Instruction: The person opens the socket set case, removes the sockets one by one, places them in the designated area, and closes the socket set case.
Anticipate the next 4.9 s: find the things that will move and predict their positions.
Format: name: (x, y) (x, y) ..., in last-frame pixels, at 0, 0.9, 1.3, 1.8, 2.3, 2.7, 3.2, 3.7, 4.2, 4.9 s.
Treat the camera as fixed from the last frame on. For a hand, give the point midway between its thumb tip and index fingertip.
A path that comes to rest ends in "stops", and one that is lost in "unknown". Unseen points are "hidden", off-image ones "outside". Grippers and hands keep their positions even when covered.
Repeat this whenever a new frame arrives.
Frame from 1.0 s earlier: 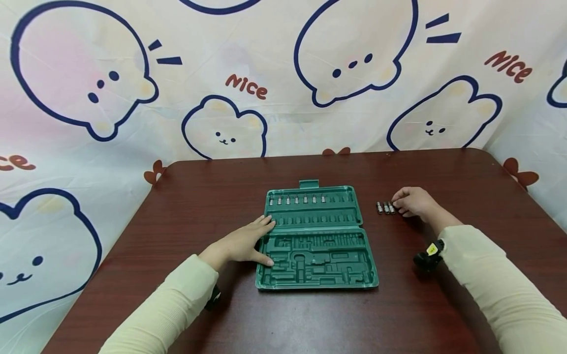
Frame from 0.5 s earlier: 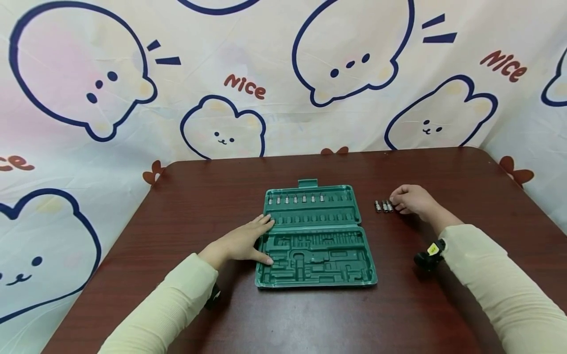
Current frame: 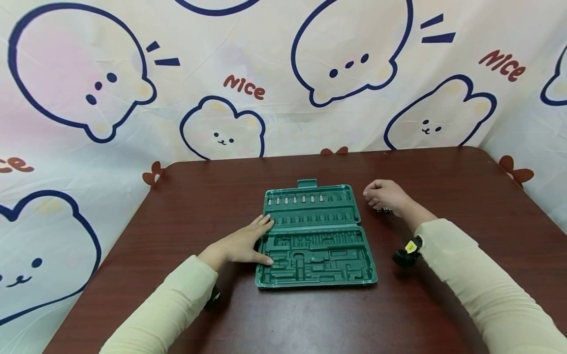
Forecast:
small silver bit socket: (321, 198) (321, 198) (321, 198) (319, 197) (319, 197) (319, 196) (319, 193) (327, 189) (355, 188) (391, 196)
right hand: (359, 192) (318, 189) (312, 190) (313, 192) (311, 190) (312, 191) (313, 186) (321, 182) (349, 180) (385, 189)

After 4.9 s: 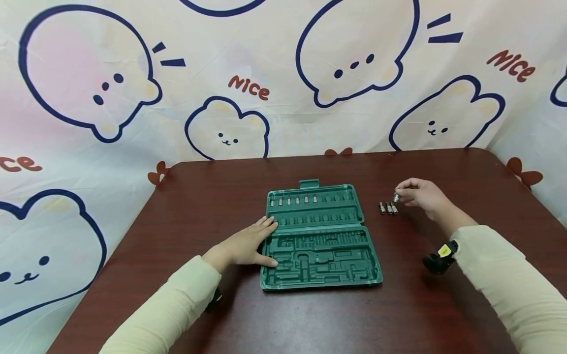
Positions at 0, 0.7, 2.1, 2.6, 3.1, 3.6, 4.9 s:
small silver bit socket: (396, 198) (404, 207) stops
right hand: (390, 190) (396, 200) (394, 198) (368, 193) (343, 193) (319, 193) (308, 193)

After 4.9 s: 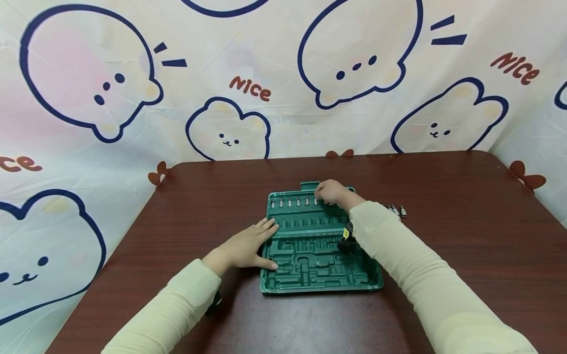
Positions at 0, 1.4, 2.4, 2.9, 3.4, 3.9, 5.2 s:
small silver bit socket: (315, 201) (316, 196) (345, 193) (368, 195) (393, 199) (411, 208) (410, 211)
right hand: (309, 195) (310, 190) (339, 186) (363, 187) (388, 191) (405, 198) (402, 203)

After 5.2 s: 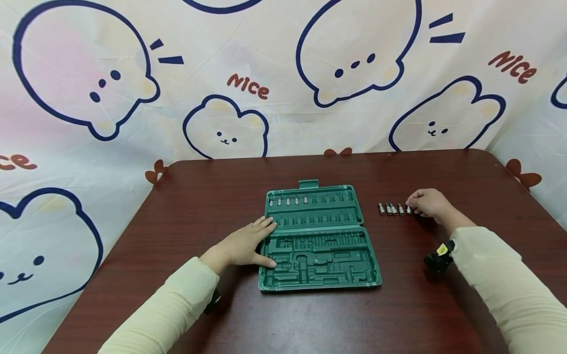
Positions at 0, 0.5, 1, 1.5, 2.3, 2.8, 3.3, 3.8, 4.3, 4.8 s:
right hand: (400, 201) (400, 202) (401, 199) (379, 194) (334, 192) (308, 192) (299, 192) stops

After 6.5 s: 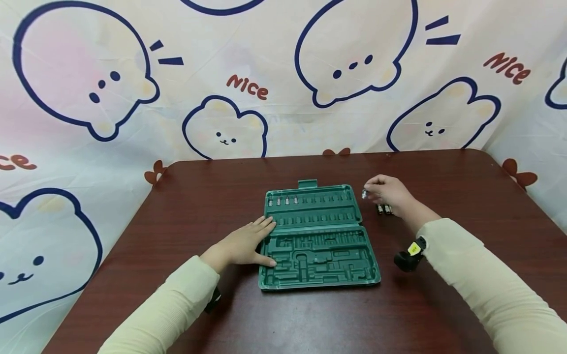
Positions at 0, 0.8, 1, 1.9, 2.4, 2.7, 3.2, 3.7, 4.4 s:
small silver bit socket: (364, 195) (413, 204) (417, 206) (415, 210) stops
right hand: (359, 185) (407, 194) (410, 196) (406, 204) (407, 202) (407, 197) (379, 190) (338, 189) (304, 192)

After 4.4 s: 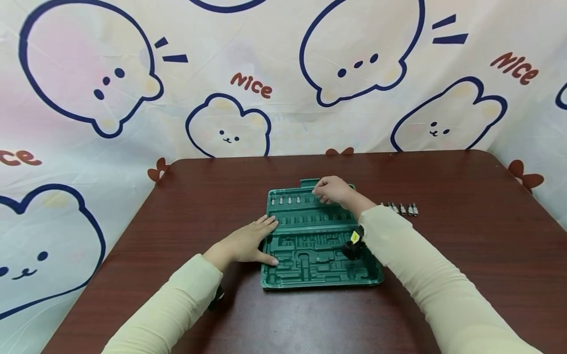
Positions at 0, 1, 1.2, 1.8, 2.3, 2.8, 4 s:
small silver bit socket: (299, 200) (298, 200) (298, 199) (298, 199) (299, 198) (305, 193) (380, 198)
right hand: (308, 191) (293, 196) (294, 192) (292, 191) (292, 191) (300, 184) (374, 187)

